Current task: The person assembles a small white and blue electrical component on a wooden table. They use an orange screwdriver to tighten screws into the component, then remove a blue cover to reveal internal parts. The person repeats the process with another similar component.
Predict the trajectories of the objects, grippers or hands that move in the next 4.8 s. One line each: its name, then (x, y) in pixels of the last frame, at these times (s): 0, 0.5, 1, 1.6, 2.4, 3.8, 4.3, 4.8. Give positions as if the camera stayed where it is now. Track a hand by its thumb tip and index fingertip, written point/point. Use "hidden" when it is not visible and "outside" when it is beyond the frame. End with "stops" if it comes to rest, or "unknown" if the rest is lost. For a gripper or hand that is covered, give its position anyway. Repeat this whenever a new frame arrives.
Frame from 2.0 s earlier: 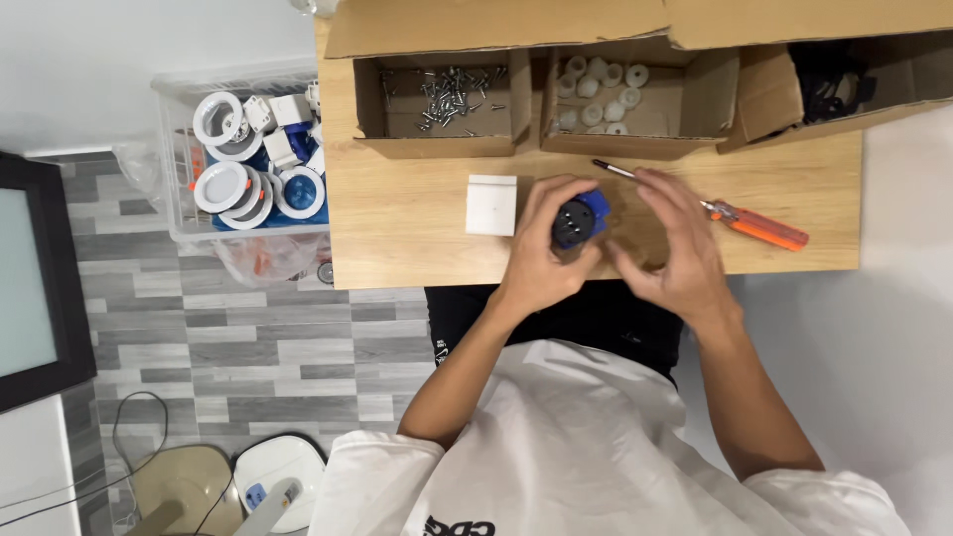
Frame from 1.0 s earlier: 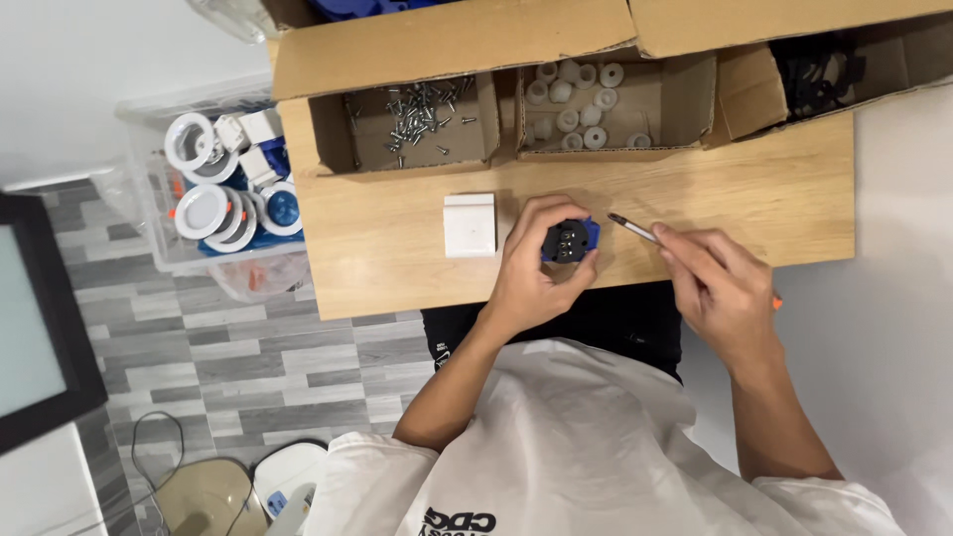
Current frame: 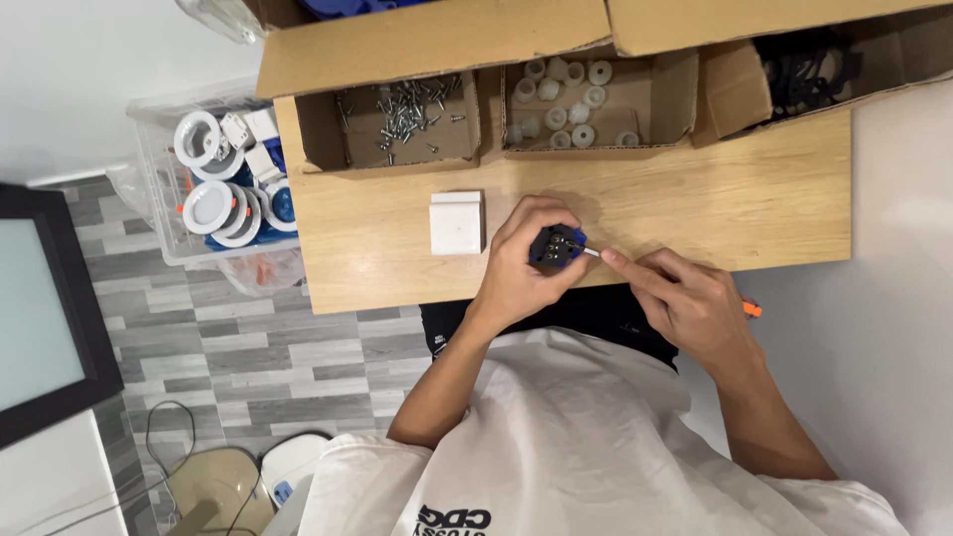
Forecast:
orange-handled screwdriver: (664, 278) (664, 277) (666, 279) (667, 281) (657, 306) (646, 304) (645, 308) (645, 311)
left hand: (589, 251)/(578, 222) (591, 249)/(578, 223) (590, 251)/(580, 226) (588, 252)/(580, 228) (582, 258)/(586, 244) (575, 250)/(580, 238) (575, 257)/(580, 238) (576, 263)/(587, 241)
right hand: (634, 270)/(606, 259) (634, 267)/(607, 256) (636, 268)/(608, 258) (636, 269)/(611, 257) (624, 292)/(604, 269) (625, 292)/(613, 265) (612, 294)/(601, 271) (613, 299)/(595, 279)

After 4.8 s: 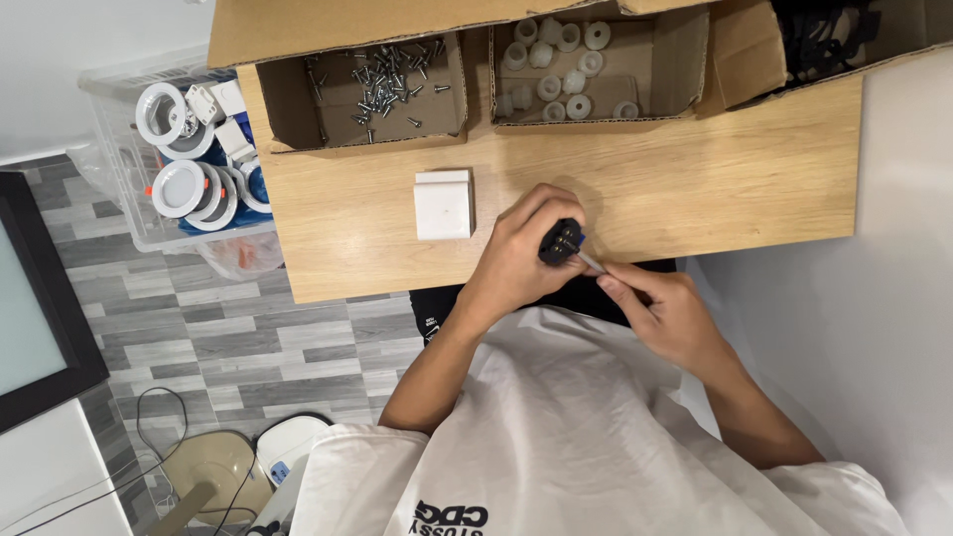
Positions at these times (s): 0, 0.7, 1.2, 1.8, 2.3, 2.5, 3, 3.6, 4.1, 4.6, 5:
blue and black socket with flip cover: (561, 241) (560, 240) (561, 242) (562, 240) (563, 247) (562, 247) (557, 242) (559, 221) (561, 217) (548, 220) (549, 221)
orange-handled screwdriver: (645, 295) (649, 292) (646, 292) (644, 294) (625, 318) (625, 323) (647, 307) (717, 215) (695, 196) stops
left hand: (573, 246)/(586, 224) (577, 247)/(582, 225) (584, 245)/(583, 226) (583, 242)/(582, 222) (588, 253)/(588, 228) (587, 255)/(588, 228) (589, 244)/(579, 222) (574, 244)/(570, 193) (566, 231)/(565, 188) (518, 213)/(560, 179) (518, 215)/(563, 176)
right hand: (611, 281)/(592, 261) (615, 280)/(606, 254) (606, 283)/(597, 260) (603, 279)/(595, 257) (601, 290)/(573, 286) (604, 292)/(574, 290) (610, 287)/(587, 275) (682, 203)/(659, 184) (641, 185)/(628, 183) (638, 186)/(634, 174) (637, 186)/(636, 175)

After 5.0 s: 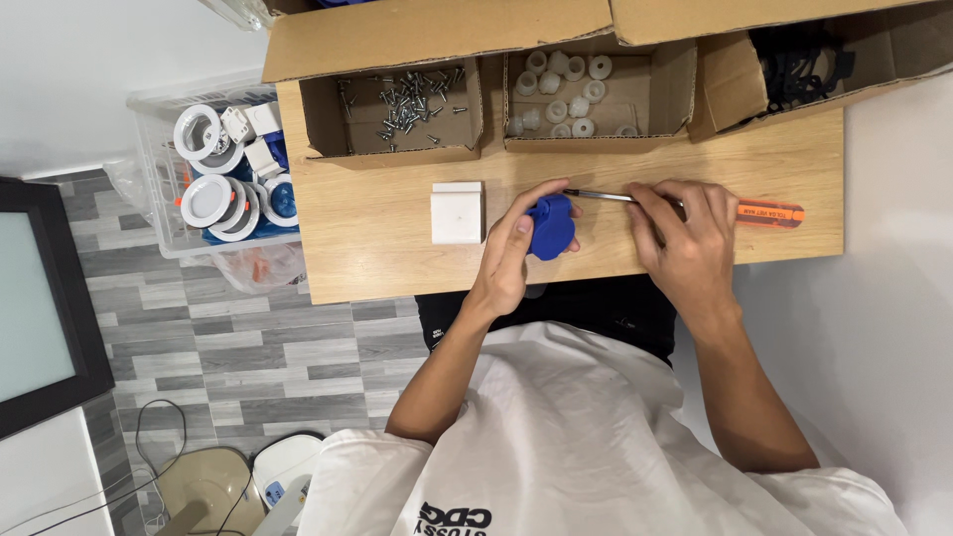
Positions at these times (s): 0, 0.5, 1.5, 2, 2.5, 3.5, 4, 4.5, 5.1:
blue and black socket with flip cover: (551, 226) (559, 237) (570, 253) (572, 248) (562, 255) (554, 263) (556, 259) (554, 262) (567, 269)
left hand: (522, 219)/(564, 186) (525, 218)/(582, 196) (530, 218)/(598, 226) (532, 214)/(588, 253) (523, 211)/(580, 248) (521, 215)/(574, 249) (532, 238)/(574, 239) (538, 258)/(577, 226) (584, 289)/(580, 234)
right hand: (633, 200)/(632, 189) (567, 277)/(578, 224) (611, 238)/(596, 223) (629, 192)/(624, 236) (588, 251)/(590, 217) (547, 285)/(575, 232) (552, 280)/(575, 231) (564, 289)/(589, 232) (593, 271)/(594, 236)

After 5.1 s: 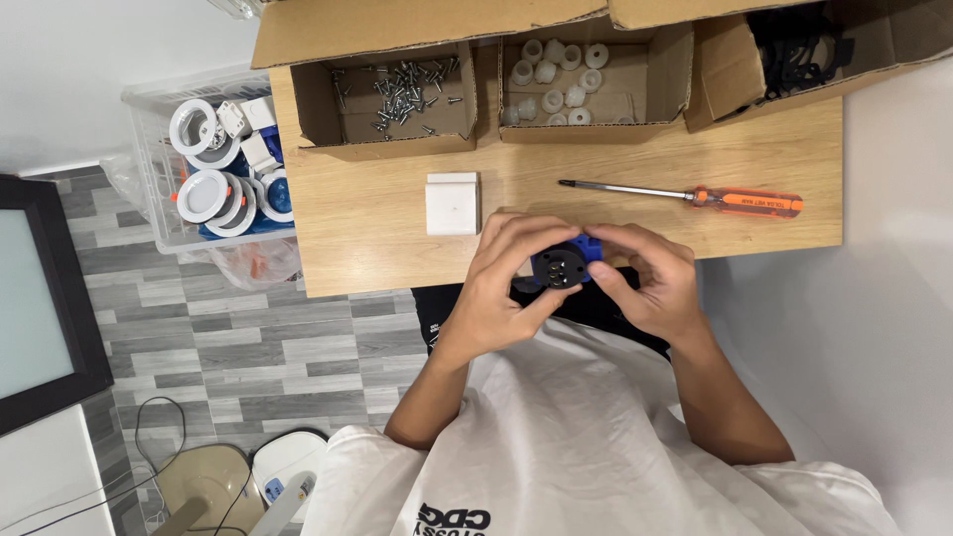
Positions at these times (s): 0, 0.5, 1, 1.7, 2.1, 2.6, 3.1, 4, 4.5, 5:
blue and black socket with flip cover: (564, 262) (572, 254) (575, 251) (575, 254) (574, 248) (572, 252) (575, 250) (577, 247) (570, 250) (578, 257)
left hand: (581, 282)/(577, 225) (568, 278)/(562, 215) (578, 281)/(565, 221) (574, 285)/(565, 228) (577, 291)/(556, 213) (572, 280)/(563, 222) (574, 289)/(554, 211) (566, 272)/(556, 221) (564, 277)/(552, 218) (576, 300)/(555, 211)
right hand: (591, 264)/(592, 229) (601, 265)/(600, 249) (601, 266)/(604, 227) (595, 272)/(595, 207) (587, 274)/(598, 229) (592, 283)/(600, 216) (596, 272)/(600, 231) (592, 266)/(598, 218) (580, 279)/(586, 239) (580, 281)/(587, 247)

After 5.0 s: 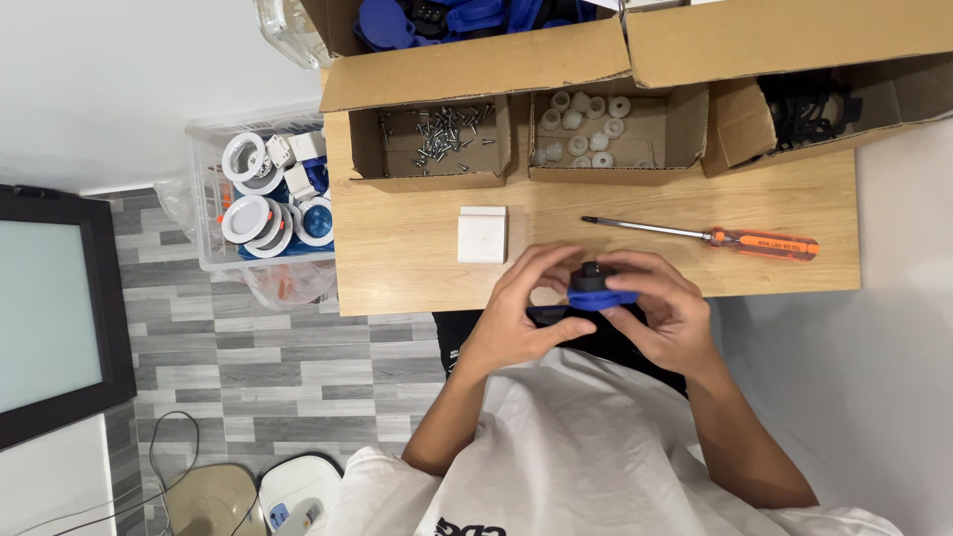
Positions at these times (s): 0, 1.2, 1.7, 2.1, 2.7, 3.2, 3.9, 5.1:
blue and black socket with flip cover: (599, 287) (592, 278) (592, 282) (575, 269) (409, 6) (409, 23) stops
white square plastic housing: (482, 234) (482, 234) (482, 234) (482, 234) (482, 234) (478, 234) (562, 255) (572, 255)
left hand: (597, 326)/(579, 243) (591, 310)/(576, 248) (594, 316)/(580, 248) (581, 303)/(565, 247) outside (508, 254)/(475, 193) (574, 308)/(539, 235) (582, 299)/(553, 235)
right hand: (601, 310)/(608, 278) (596, 309)/(606, 266) (598, 308)/(603, 276) (608, 298)/(626, 249) (595, 286)/(595, 257) (585, 282)/(589, 254) (605, 264)/(591, 217) (605, 262)/(591, 212)

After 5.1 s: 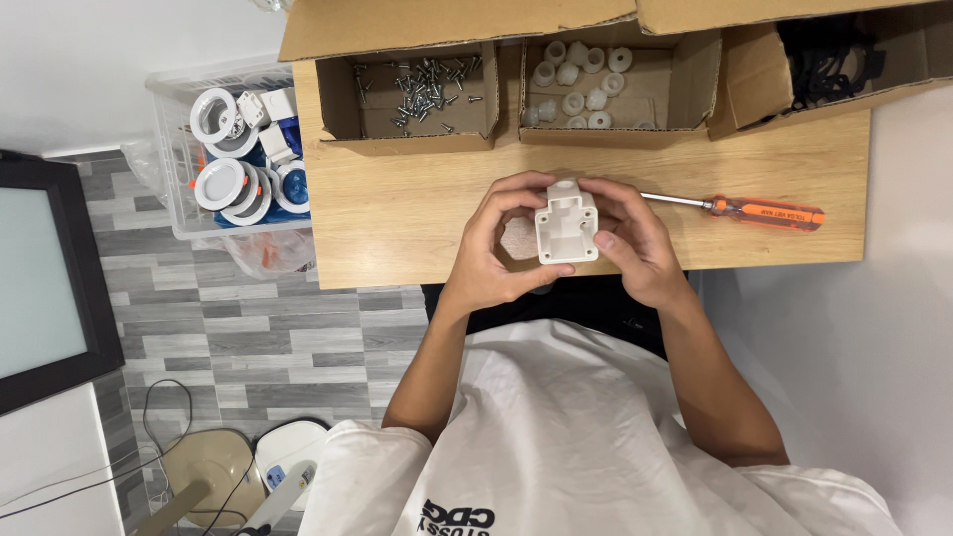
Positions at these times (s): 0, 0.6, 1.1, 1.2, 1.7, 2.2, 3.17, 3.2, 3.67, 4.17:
white square plastic housing: (566, 223) (567, 212) (559, 219) (557, 221) (568, 226) (570, 227) (569, 229) (568, 229) (587, 210) outside
left hand: (576, 273)/(545, 203) (571, 253)/(541, 173) (566, 249)/(535, 178) (566, 256)/(533, 179) (581, 276)/(541, 172) (574, 265)/(555, 203) (564, 264)/(551, 199) (565, 267)/(551, 201) (557, 248)/(541, 187) (558, 245)/(542, 183)
right hand: (601, 232)/(587, 177) (584, 250)/(604, 188) (568, 261)/(606, 245) (575, 267)/(603, 222) (575, 265)/(591, 178) (593, 266)/(591, 176) (579, 279)/(594, 175) (581, 282)/(596, 172) (597, 252)/(606, 173) outside

